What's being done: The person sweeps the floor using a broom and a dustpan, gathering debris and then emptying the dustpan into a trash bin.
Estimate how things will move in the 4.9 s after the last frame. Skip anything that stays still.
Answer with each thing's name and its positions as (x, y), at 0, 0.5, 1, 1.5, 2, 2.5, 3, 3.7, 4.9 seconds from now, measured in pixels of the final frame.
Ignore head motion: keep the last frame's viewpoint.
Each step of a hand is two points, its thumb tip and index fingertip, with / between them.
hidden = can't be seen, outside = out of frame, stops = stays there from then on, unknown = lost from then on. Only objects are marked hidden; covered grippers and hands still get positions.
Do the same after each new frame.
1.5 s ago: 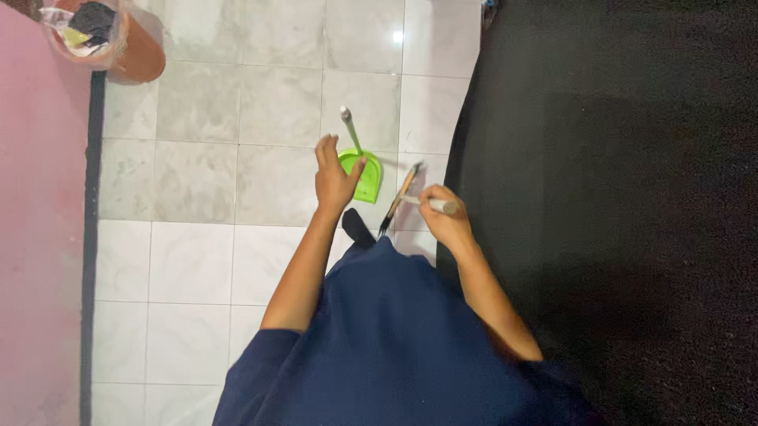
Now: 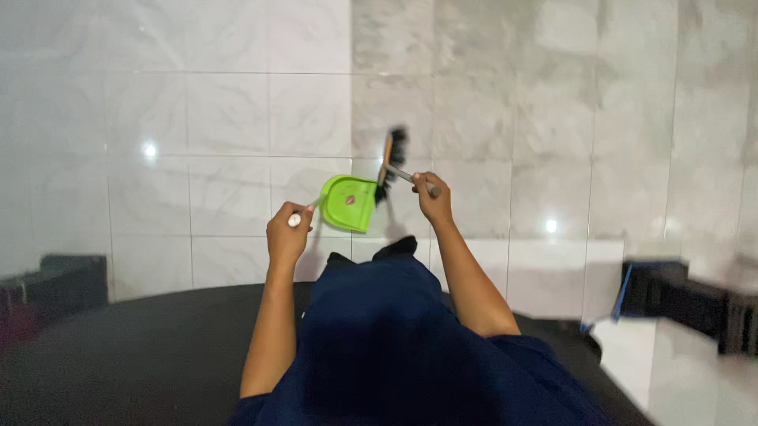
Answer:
green long-handled dustpan: (346, 202) (330, 210) (329, 217) (269, 149) (185, 180) (94, 191) outside outside outside
broom with black bristles: (394, 168) (330, 121) (278, 183) (350, 34) (135, 148) (139, 58) (11, 48) outside outside
left hand: (314, 207)/(310, 213) (298, 216)/(298, 225) (304, 227)/(305, 234) (264, 181)/(272, 188) (172, 190)/(179, 200) (91, 194)/(103, 205) outside outside outside
right hand: (415, 176)/(414, 185) (370, 169)/(374, 169) (342, 176)/(342, 178) (340, 78)/(345, 78) (190, 137)/(187, 136) (160, 88)/(169, 86) (6, 55)/(19, 56) outside outside

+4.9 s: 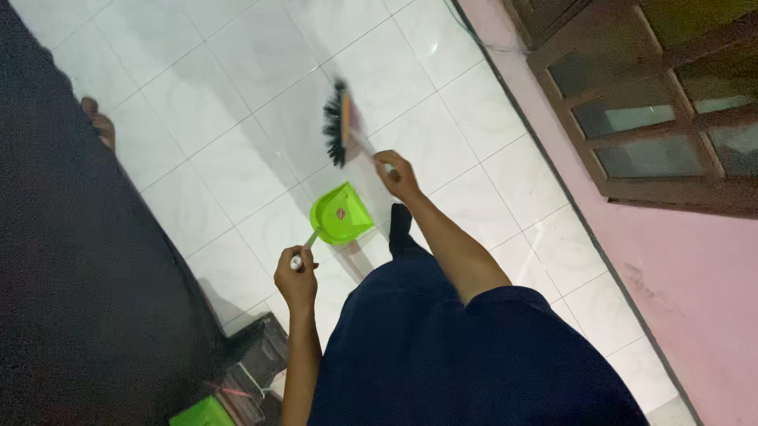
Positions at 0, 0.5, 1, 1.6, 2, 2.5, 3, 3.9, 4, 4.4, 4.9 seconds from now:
green long-handled dustpan: (338, 217) (401, 157) (433, 183) (433, 238) (457, 254) (481, 291) (508, 324) (551, 371) (564, 381) (604, 417) outside
broom with black bristles: (345, 124) (518, 138) (569, 208) (488, 212) (569, 337) (565, 258) outside outside outside outside outside
left hand: (306, 246)/(305, 250) (376, 175)/(371, 180) (411, 196)/(406, 199) (421, 238)/(416, 241) (451, 264)/(444, 264) (472, 306)/(466, 304) (494, 336)/(491, 331) (576, 379)/(565, 374) (588, 393)/(578, 388) outside outside
right hand: (373, 163)/(371, 160) (536, 185)/(534, 181) (542, 231)/(541, 228) (478, 253)/(478, 248) (515, 323)/(513, 322) (528, 312)/(529, 314) (564, 418)/(564, 417) outside outside outside outside

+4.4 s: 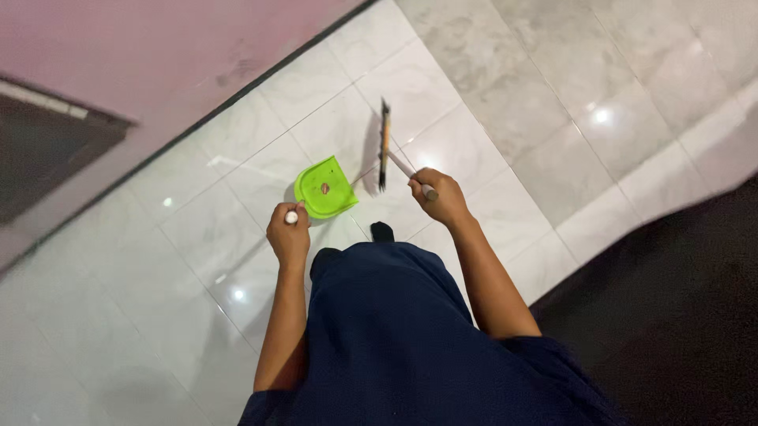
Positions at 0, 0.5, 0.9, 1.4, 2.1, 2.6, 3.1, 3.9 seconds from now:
green long-handled dustpan: (322, 191) (377, 162) (375, 157) (407, 157) (365, 163) stops
broom with black bristles: (388, 150) (509, 175) (439, 165) (482, 161) (586, 189) (583, 87) (699, 103) outside
left hand: (300, 206)/(298, 212) (357, 150)/(353, 153) (357, 132)/(351, 135) (404, 113)/(399, 115) (554, 150)/(549, 146) (621, 155)/(628, 144) (689, 76)/(671, 81) (572, 13)/(559, 20)
right hand: (412, 186)/(414, 188) (467, 169)/(472, 176) (449, 180)/(449, 183) (493, 188)/(493, 187) (564, 174)/(562, 182) (653, 146)/(695, 130) outside outside

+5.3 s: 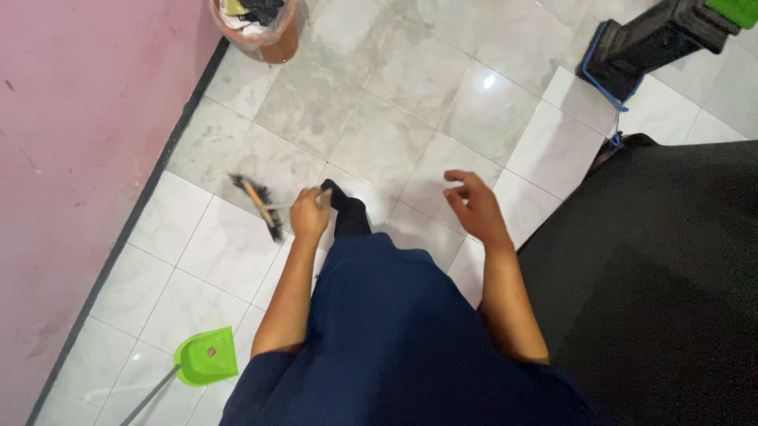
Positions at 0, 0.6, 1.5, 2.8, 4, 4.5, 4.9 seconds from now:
broom with black bristles: (262, 207) (298, 93) (165, 17) (138, 175) (258, 371) (69, 375) outside
left hand: (327, 191)/(322, 196) (286, 136)/(286, 139) (195, 47)/(198, 56) (174, 128)/(179, 133) (261, 329)/(252, 348) (181, 378)/(177, 385) outside
right hand: (445, 193)/(445, 177) (321, 62)/(318, 44) outside (149, 71)/(132, 69) (221, 346)/(220, 344) (103, 363)/(102, 353) outside

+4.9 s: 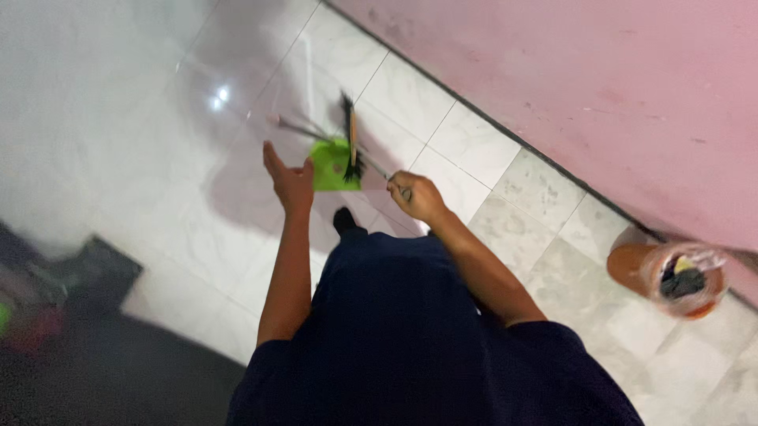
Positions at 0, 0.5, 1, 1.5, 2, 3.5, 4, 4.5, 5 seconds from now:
green long-handled dustpan: (332, 162) (335, 168) (337, 178) (356, 162) (395, 126) (425, 111) (416, 99) (407, 94) (386, 84)
broom with black bristles: (353, 142) (442, 139) (307, 6) (454, 85) (492, 85) (504, 85) (460, 151) (474, 74) (417, 53)
left hand: (311, 159)/(271, 140) (306, 124)/(300, 108) (310, 131)/(308, 132) (379, 87)/(369, 83) (424, 61)/(422, 51) (496, 27)/(485, 25) (458, 13)/(449, 12) outside outside
right hand: (391, 188)/(394, 190) (401, 170)/(408, 176) (341, 84)/(344, 83) (459, 130)/(461, 137) (540, 143)/(538, 155) (443, 143)/(451, 128) (413, 146)/(419, 141) (408, 114)/(409, 105) (375, 92)/(376, 84)

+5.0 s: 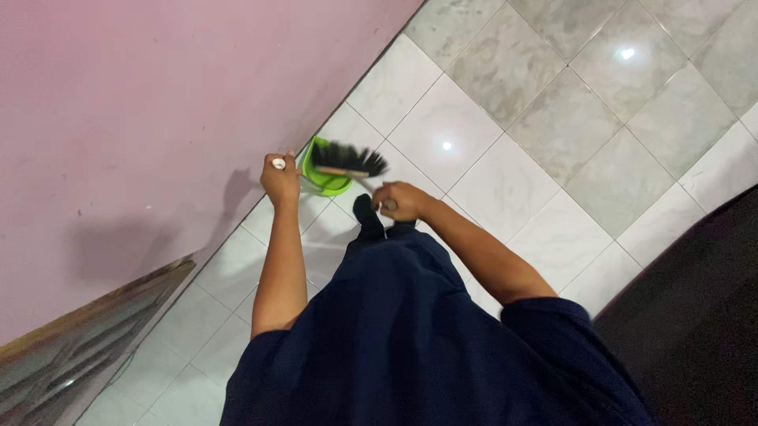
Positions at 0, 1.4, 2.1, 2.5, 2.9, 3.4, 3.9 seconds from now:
green long-handled dustpan: (324, 173) (315, 277) (349, 328) (397, 290) (484, 220) (596, 177) outside
broom with black bristles: (349, 164) (373, 206) (358, 360) (459, 329) (549, 317) (606, 261) (680, 142)
left hand: (291, 153)/(287, 163) (289, 301)/(289, 306) (326, 331)/(325, 334) (332, 341)/(331, 338) (427, 265)/(426, 263) (489, 219)/(486, 215) (545, 67)/(538, 64)
right hand: (383, 213)/(375, 210) (403, 271)/(398, 257) (419, 401)/(408, 390) (481, 387)/(476, 378) (577, 343)/(575, 337) (630, 298)/(627, 292) (703, 160)/(697, 153)

